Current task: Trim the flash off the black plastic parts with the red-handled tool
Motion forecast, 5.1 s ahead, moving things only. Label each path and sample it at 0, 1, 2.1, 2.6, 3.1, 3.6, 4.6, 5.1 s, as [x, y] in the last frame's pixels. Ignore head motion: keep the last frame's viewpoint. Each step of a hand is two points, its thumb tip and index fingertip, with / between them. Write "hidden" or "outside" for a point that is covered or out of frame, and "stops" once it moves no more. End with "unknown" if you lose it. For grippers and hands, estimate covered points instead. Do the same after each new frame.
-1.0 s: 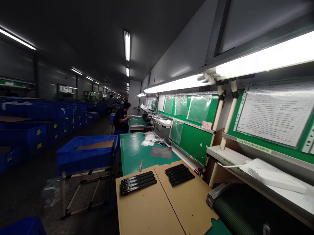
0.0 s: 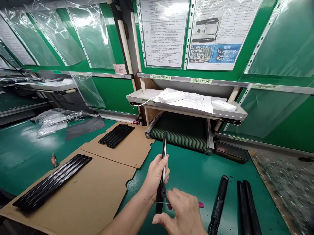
long black plastic part: [162, 173] [160, 172] [163, 177] [125, 167] [149, 174] [167, 178] [170, 178] [167, 176]
red-handled trimming knife: [183, 204] [182, 210] [190, 192] [176, 200] [177, 201] [188, 203] [193, 202] [210, 164]
left hand: [169, 155]/[167, 159] [162, 152]/[166, 154] [162, 156]/[169, 160] [152, 168]/[141, 167] unknown
right hand: [154, 213]/[172, 212] [155, 213]/[172, 220] [180, 188]/[181, 182] [167, 194]/[164, 193] [168, 194]/[167, 190] [165, 204]/[174, 207] [181, 195]/[179, 191] [200, 156]/[198, 151]

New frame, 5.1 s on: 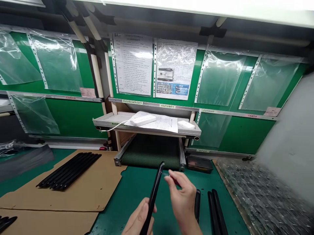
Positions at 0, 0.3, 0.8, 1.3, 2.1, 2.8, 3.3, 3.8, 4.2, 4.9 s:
long black plastic part: [136, 208] [134, 208] [131, 206] [134, 203] [120, 234] [132, 229] outside [133, 231] [137, 195] [130, 195]
red-handled trimming knife: [177, 182] [181, 177] [163, 209] [164, 213] [159, 207] [159, 206] [166, 211] [164, 206] [161, 220] [156, 228]
right hand: [168, 176]/[167, 171] [178, 167]/[170, 170] [138, 234]/[159, 220] outside/[164, 231] [143, 212]/[156, 216] [145, 214]/[156, 213] [138, 211]/[153, 216] [150, 199]/[158, 215] [144, 223]/[143, 225] outside

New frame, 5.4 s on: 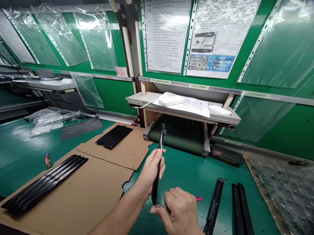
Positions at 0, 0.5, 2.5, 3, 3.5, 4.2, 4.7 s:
long black plastic part: [158, 164] [157, 164] hidden hidden [185, 178] [147, 154] [154, 163]
red-handled trimming knife: [179, 202] [183, 199] [202, 166] [224, 160] [204, 176] [182, 185] [181, 183]
right hand: [153, 205]/[170, 210] [169, 195]/[166, 191] [194, 159]/[194, 154] [227, 150]/[216, 148] [211, 152]/[202, 157] [175, 179]/[167, 175] [169, 184]/[169, 182]

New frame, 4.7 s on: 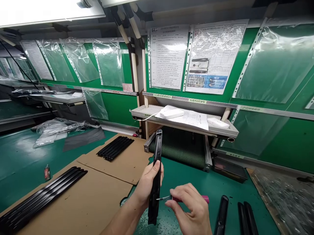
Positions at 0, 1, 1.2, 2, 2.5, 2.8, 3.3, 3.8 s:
long black plastic part: [156, 176] [174, 179] [169, 177] [153, 173] [145, 170] [143, 174] [149, 177] [149, 177]
red-handled trimming knife: [183, 198] [209, 179] [214, 177] [216, 181] [198, 201] [174, 214] [174, 212] [171, 216]
left hand: [160, 159]/[162, 173] [171, 177]/[181, 181] unknown
right hand: [170, 199]/[170, 197] [200, 173]/[200, 164] [200, 167]/[201, 160] [206, 173]/[203, 166] [192, 192]/[187, 185] [167, 209]/[163, 213] [146, 216]/[162, 218] [145, 224]/[160, 224]

